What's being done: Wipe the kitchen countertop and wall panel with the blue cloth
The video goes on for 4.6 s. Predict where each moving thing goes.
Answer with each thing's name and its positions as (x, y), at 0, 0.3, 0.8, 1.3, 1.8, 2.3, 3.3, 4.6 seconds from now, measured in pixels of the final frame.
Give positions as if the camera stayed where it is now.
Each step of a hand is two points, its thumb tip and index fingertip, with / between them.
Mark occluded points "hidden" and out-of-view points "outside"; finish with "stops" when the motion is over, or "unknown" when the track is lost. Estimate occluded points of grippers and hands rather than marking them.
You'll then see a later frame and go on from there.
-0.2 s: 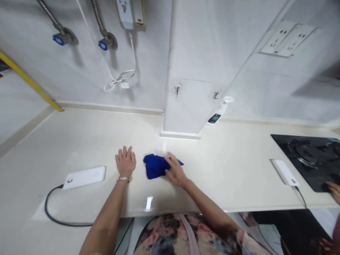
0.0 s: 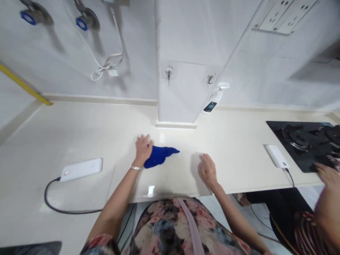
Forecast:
blue cloth: (158, 155) (159, 155) (198, 184) (172, 157) (189, 183) (212, 181) (182, 190) (204, 186)
left hand: (150, 142)/(149, 136) (164, 153)/(163, 146) (205, 195)/(209, 192) (176, 156)/(176, 155) (195, 191)/(198, 188) (219, 189)/(222, 187) (189, 200)/(191, 194) (214, 195)/(214, 189)
right hand: (203, 166)/(202, 154) (217, 174)/(217, 165) (217, 172)/(217, 165) (218, 173)/(217, 165) (224, 172)/(221, 165) (227, 174)/(222, 167) (229, 177)/(224, 169) (226, 175)/(222, 168)

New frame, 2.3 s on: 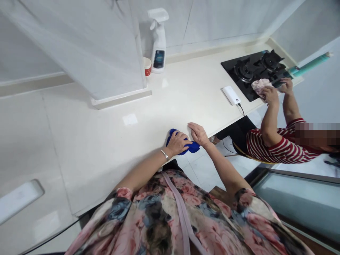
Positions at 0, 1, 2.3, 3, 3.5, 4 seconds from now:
blue cloth: (182, 142) (156, 164) (176, 150) (125, 136) (58, 144) (74, 117)
left hand: (189, 147)/(191, 143) (164, 169)/(165, 163) (186, 153)/(185, 148) (128, 132)/(125, 130) (58, 137)/(45, 136) (81, 108)/(82, 103)

